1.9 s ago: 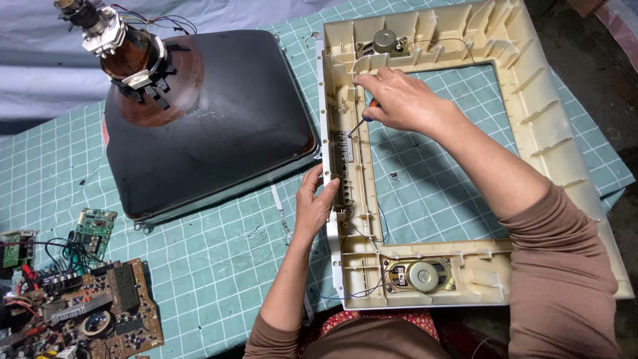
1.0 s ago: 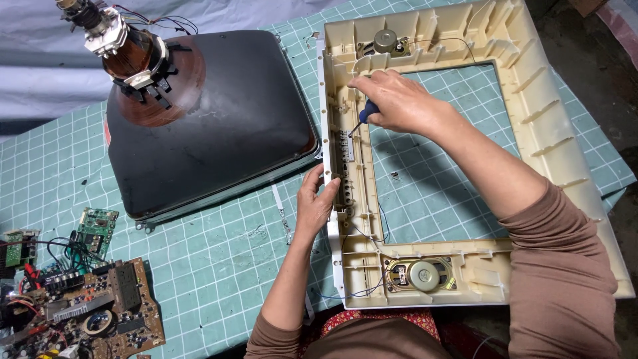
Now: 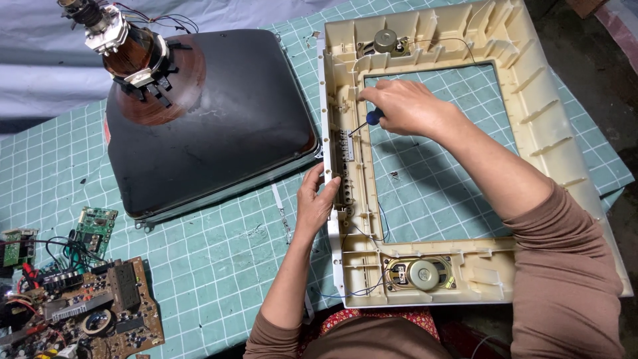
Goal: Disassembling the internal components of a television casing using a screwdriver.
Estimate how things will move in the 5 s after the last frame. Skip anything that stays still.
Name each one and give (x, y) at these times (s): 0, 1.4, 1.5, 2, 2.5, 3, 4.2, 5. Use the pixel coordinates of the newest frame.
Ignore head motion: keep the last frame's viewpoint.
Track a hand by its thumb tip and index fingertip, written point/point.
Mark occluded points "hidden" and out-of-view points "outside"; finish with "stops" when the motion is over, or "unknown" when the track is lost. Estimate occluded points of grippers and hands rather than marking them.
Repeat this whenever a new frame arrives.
blue and orange screwdriver: (373, 118) (413, 117) (417, 122) (409, 160) hidden hidden (404, 167) (399, 170)
right hand: (381, 121)/(372, 103) (424, 131)/(423, 116) (426, 138)/(427, 124) (419, 189)/(410, 167) (353, 140)/(355, 135) (348, 138)/(357, 135) (420, 133)/(421, 136) (394, 188)/(407, 168)

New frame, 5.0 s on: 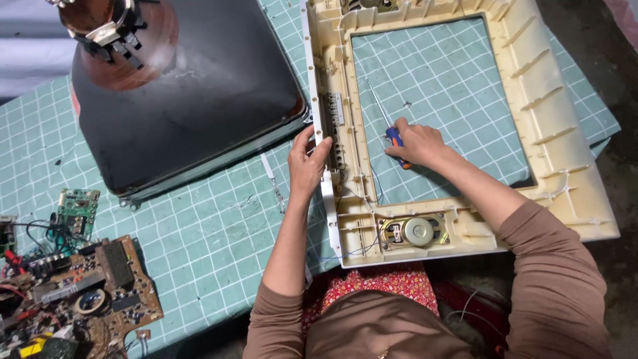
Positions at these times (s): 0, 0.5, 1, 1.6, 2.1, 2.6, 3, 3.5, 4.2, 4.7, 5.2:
blue and orange screwdriver: (392, 132) (409, 132) (476, 167) (464, 176) (463, 180) (469, 173) (472, 172) (473, 173) (460, 181) (469, 187) (542, 235)
left hand: (328, 140)/(318, 125) (328, 136)/(318, 123) (326, 134)/(318, 121) (327, 138)/(320, 123) (327, 138)/(320, 125) (329, 135)/(321, 122) (323, 131)/(318, 121) (323, 129)/(317, 120) (320, 131)/(310, 117) (419, 260)/(412, 229) (420, 261)/(420, 226)
right hand: (387, 150)/(399, 130) (417, 145)/(410, 126) (488, 201)/(488, 181) (485, 208)/(495, 188) (489, 207)/(501, 191) (488, 197)/(510, 182) (488, 190)/(510, 178) (489, 191)/(507, 179) (477, 197)/(496, 188) (492, 206)/(505, 200) (629, 256)/(624, 260)

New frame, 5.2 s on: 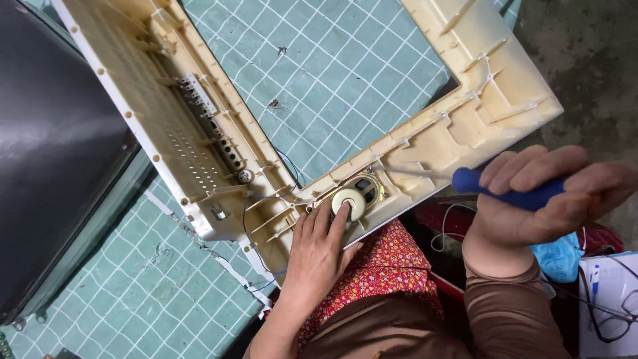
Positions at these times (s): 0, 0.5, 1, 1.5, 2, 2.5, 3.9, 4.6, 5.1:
blue and orange screwdriver: (467, 181) (440, 174) (431, 176) (426, 175) (412, 163) (408, 139) (400, 147) stops
right hand: (574, 193)/(569, 187) (515, 192)/(518, 175) (495, 194)/(503, 176) (493, 193)/(492, 172) (425, 169)/(432, 161) (406, 132)/(417, 126) (406, 127)/(401, 131) (407, 112)/(397, 119) (401, 122)/(392, 136)

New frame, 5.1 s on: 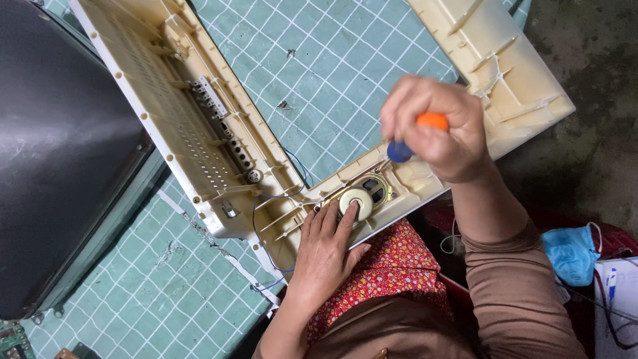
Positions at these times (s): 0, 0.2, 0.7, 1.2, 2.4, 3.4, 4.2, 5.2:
blue and orange screwdriver: (404, 148) (408, 147) (407, 156) (431, 174) (387, 154) (395, 154) (391, 143) (393, 135)
left hand: (368, 245)/(354, 204) (368, 245)/(354, 204) (368, 245)/(354, 204) (369, 243)/(354, 204) (431, 161)/(406, 120) (432, 171)/(393, 125) (408, 162)/(398, 102) (408, 150)/(395, 98)
right hand: (408, 124)/(400, 137) (419, 116)/(416, 124) (406, 140)/(400, 159) (451, 209)/(421, 198) (390, 162)/(392, 152) (379, 175)/(391, 164) (374, 172)/(386, 162) (380, 174)/(379, 158)

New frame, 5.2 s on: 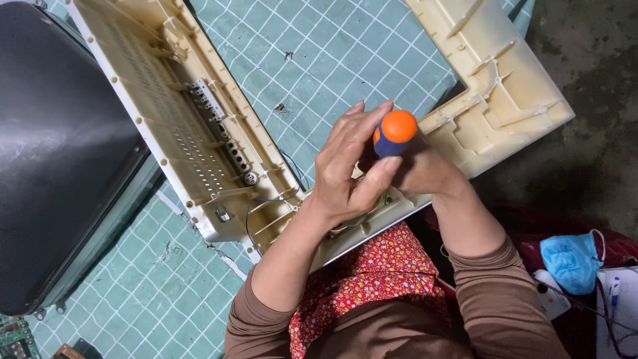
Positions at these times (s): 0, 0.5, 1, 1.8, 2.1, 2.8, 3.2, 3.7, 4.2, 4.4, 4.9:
left hand: (401, 159)/(388, 106) (401, 161)/(387, 106) (407, 153)/(390, 103) (412, 158)/(382, 108) (408, 157)/(380, 110) (410, 166)/(378, 106) (411, 161)/(379, 109) (412, 162)/(381, 121) (407, 158)/(364, 104) (409, 164)/(377, 103) (399, 160)/(377, 107)
right hand: (378, 178)/(377, 162) (373, 173)/(363, 137) (371, 173)/(362, 137) (370, 174)/(361, 139) (372, 173)/(362, 138) (372, 176)/(363, 141) stops

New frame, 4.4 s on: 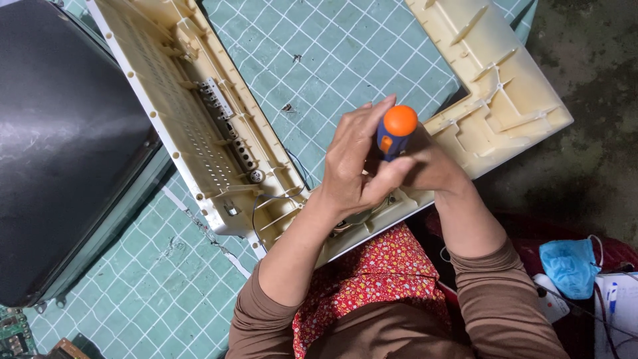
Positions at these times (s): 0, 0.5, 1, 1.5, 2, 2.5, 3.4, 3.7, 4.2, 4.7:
blue and orange screwdriver: (392, 136) (394, 134) (391, 131) (388, 136) (386, 143) (384, 143) (371, 144) (374, 154) (405, 148) (404, 147)
left hand: (418, 160)/(389, 100) (409, 156)/(389, 104) (400, 153)/(385, 98) (405, 160)/(386, 100) (410, 162)/(387, 106) (412, 162)/(385, 107) (406, 160)/(378, 104) (407, 174)/(383, 114) (410, 172)/(406, 128) (418, 163)/(404, 136)
right hand: (378, 172)/(367, 147) (381, 169)/(371, 145) (376, 171)/(369, 145) (375, 175)/(366, 153) (378, 174)/(374, 155) (381, 177)/(375, 154) (373, 188)/(366, 145) (381, 178)/(374, 156) (395, 170)/(396, 161) (424, 162)/(430, 140)

